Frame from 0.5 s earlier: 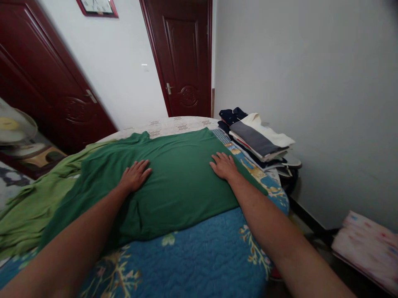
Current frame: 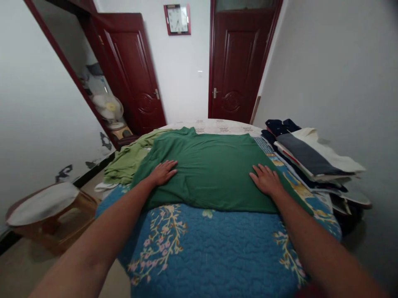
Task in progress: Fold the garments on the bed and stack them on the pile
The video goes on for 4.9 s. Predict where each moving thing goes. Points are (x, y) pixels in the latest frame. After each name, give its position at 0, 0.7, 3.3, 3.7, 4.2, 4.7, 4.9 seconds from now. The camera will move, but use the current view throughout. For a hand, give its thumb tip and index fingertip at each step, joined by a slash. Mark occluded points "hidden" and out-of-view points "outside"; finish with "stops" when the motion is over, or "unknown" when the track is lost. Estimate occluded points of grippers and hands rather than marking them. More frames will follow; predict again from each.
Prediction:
dark green T-shirt: (208, 171) (208, 171) (202, 169) (207, 161) (215, 157) (211, 156) (208, 157)
left hand: (177, 170)/(178, 162) (148, 186)/(147, 177) (144, 177)/(148, 170) (152, 147)/(154, 139) (156, 151)/(155, 150) (148, 165)/(146, 162) (144, 164)/(145, 162)
right hand: (251, 174)/(254, 167) (255, 185)/(257, 175) (306, 201)/(299, 199) (289, 158)/(285, 160) (266, 154)/(270, 154) (272, 160)/(272, 157) (271, 157)/(271, 156)

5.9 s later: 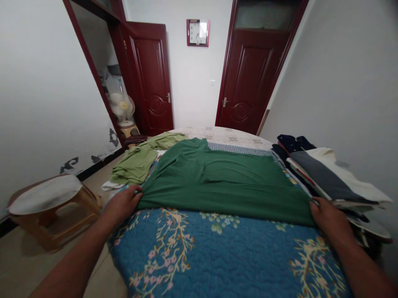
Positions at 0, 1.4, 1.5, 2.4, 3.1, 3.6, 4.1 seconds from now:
left hand: (140, 193)/(141, 192) (170, 165)/(170, 161) (174, 163)/(173, 158) (180, 155)/(178, 149) (211, 196)/(207, 183) (199, 192)/(197, 178) unknown
right hand: (310, 203)/(308, 200) (220, 188)/(214, 185) (218, 189)/(213, 188) (215, 192)/(212, 182) (214, 196)/(213, 185) (225, 196)/(228, 182) (273, 192)/(277, 185)

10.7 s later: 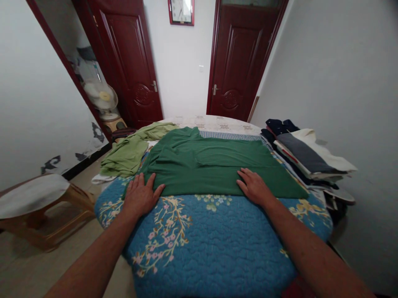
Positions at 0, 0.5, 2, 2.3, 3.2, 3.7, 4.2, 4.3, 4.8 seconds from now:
dark green T-shirt: (210, 167) (210, 167) (210, 167) (210, 167) (205, 164) (199, 163) stops
left hand: (162, 185)/(153, 174) (167, 186)/(164, 177) (176, 164)/(173, 157) (170, 153)/(162, 148) (164, 155)/(164, 146) (162, 154)/(162, 147) (162, 158)/(161, 154) stops
right hand: (238, 181)/(238, 172) (228, 180)/(229, 171) (266, 170)/(271, 167) (262, 167)/(261, 162) (197, 149)/(196, 151) (195, 150)/(194, 151) (195, 153)/(194, 152) (196, 152)/(195, 153) (181, 152)/(181, 148)

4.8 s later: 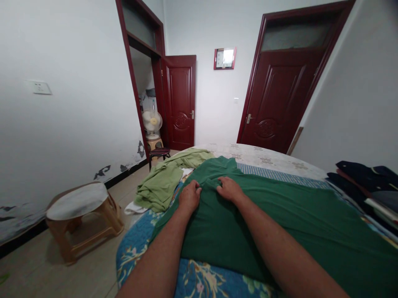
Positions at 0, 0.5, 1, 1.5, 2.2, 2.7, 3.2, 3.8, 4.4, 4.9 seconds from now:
dark green T-shirt: (250, 215) (246, 212) (246, 212) (250, 216) (259, 216) (263, 219) (264, 221) (262, 219) (266, 221) (268, 220)
left hand: (199, 189)/(199, 188) (198, 189)/(200, 188) (199, 194)/(200, 184) (194, 205)/(197, 199) (188, 208)/(192, 206) (188, 207)/(192, 206) (202, 206)/(200, 207) (196, 207)/(199, 212) (192, 211)/(202, 210) (198, 214)/(201, 212)
right hand: (220, 187)/(218, 181) (219, 190)/(217, 187) (221, 186)/(220, 184) (227, 181)/(226, 181) (242, 237)/(234, 237) (244, 237)/(240, 238) (243, 232)/(240, 234) (247, 211)/(246, 204) (248, 231)/(240, 221) (240, 220)/(236, 219)

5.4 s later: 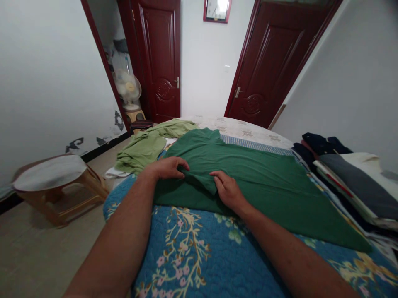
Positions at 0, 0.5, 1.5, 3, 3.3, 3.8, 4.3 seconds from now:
left hand: (183, 178)/(189, 172) (205, 181)/(193, 185) (179, 173)/(175, 171) (181, 167)/(182, 164) (185, 173)/(187, 171) (186, 164)/(187, 164) (208, 181)/(207, 167)
right hand: (215, 178)/(209, 175) (208, 193)/(207, 181) (224, 173)/(225, 167) (223, 172)/(218, 170) (216, 177)/(213, 173) (217, 177)/(215, 167) (208, 186)/(208, 172)

